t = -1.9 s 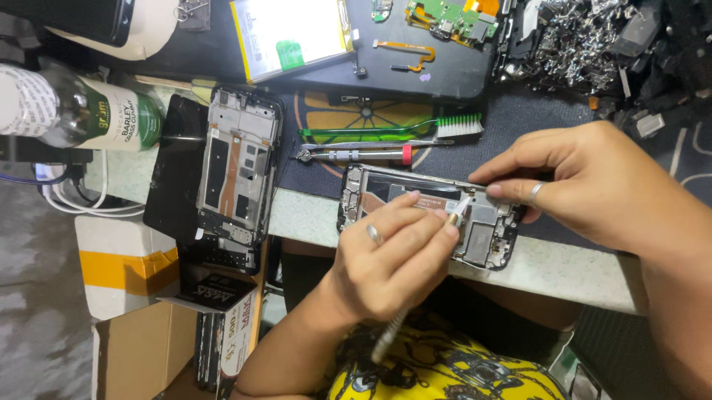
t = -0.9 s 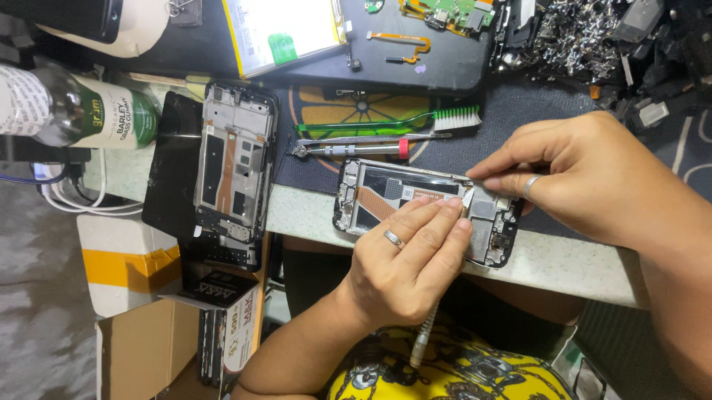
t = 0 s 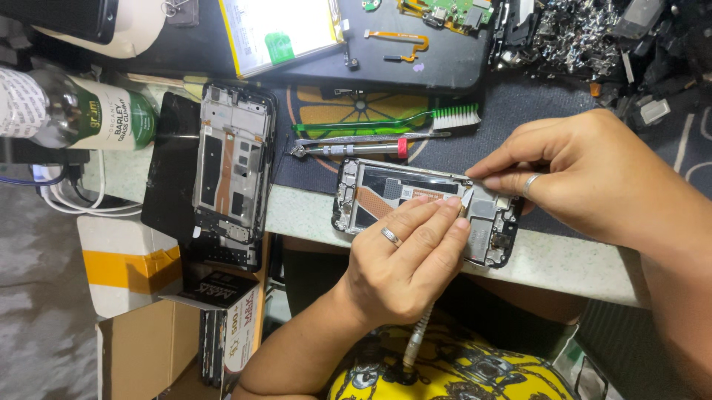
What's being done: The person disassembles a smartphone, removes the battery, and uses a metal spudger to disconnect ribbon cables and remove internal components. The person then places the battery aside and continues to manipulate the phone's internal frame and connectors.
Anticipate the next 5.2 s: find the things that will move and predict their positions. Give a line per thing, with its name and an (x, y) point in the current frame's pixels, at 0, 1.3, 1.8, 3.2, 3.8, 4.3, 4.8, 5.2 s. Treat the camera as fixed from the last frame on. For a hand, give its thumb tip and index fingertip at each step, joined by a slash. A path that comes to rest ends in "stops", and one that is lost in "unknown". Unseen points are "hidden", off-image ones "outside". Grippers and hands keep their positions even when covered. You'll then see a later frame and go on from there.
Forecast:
metal craft knife: (439, 277) (443, 274) (441, 271) (313, 247) (389, 274) (410, 265) (414, 262) (441, 252)
left hand: (454, 239)/(460, 216) (455, 235)/(460, 216) (453, 235)/(458, 214) (347, 222)/(350, 210) (417, 243)/(416, 243) (427, 253)/(429, 237) (452, 243)/(435, 233) (473, 237)/(449, 224)
right hand: (493, 187)/(479, 175) (490, 180)/(480, 172) (490, 181)/(480, 173) (491, 182)/(478, 171) (499, 169)/(484, 150) (506, 170)/(481, 153) stops

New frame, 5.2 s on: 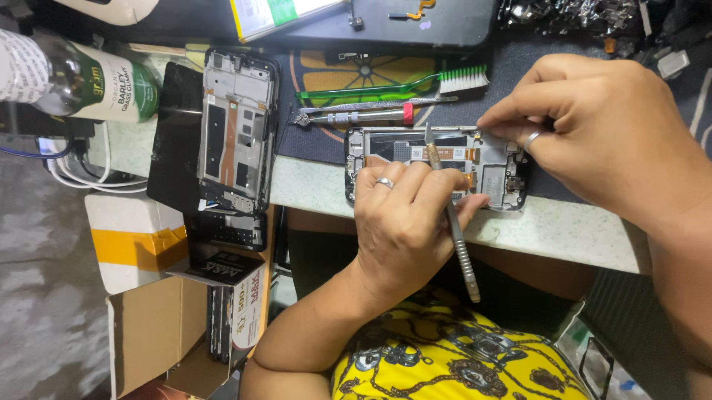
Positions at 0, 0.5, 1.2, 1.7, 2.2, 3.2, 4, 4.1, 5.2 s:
metal craft knife: (452, 213) (442, 217) (388, 230) (347, 203) (316, 196) (394, 206) (432, 223) (432, 222) (441, 221)
left hand: (484, 198)/(460, 184) (470, 203)/(458, 186) (418, 206)/(410, 202) (387, 187)/(364, 176) (355, 163)/(337, 161) (423, 170)/(420, 140) (437, 204)/(456, 165) (439, 199)/(457, 166) (448, 199)/(464, 165)
right hand: (513, 133)/(492, 119) (514, 131)/(493, 117) (521, 128)/(494, 115) (499, 143)/(488, 121) stops

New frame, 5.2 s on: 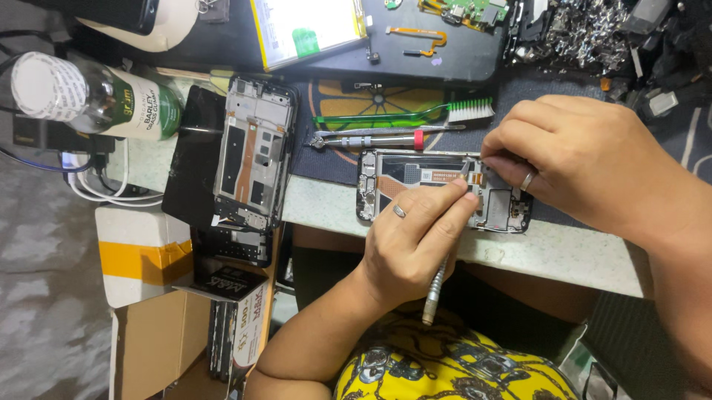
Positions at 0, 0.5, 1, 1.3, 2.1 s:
metal craft knife: (447, 242) (450, 241) (416, 240) (371, 202) (412, 232)
left hand: (454, 221)/(470, 190) (453, 222)/(465, 189) (432, 209)/(445, 195) (410, 189)/(393, 172) (426, 215)/(423, 212)
right hand: (497, 168)/(505, 150) (499, 166)/(505, 147) (495, 163)/(503, 148) (492, 170)/(499, 152) (482, 172)/(485, 152)

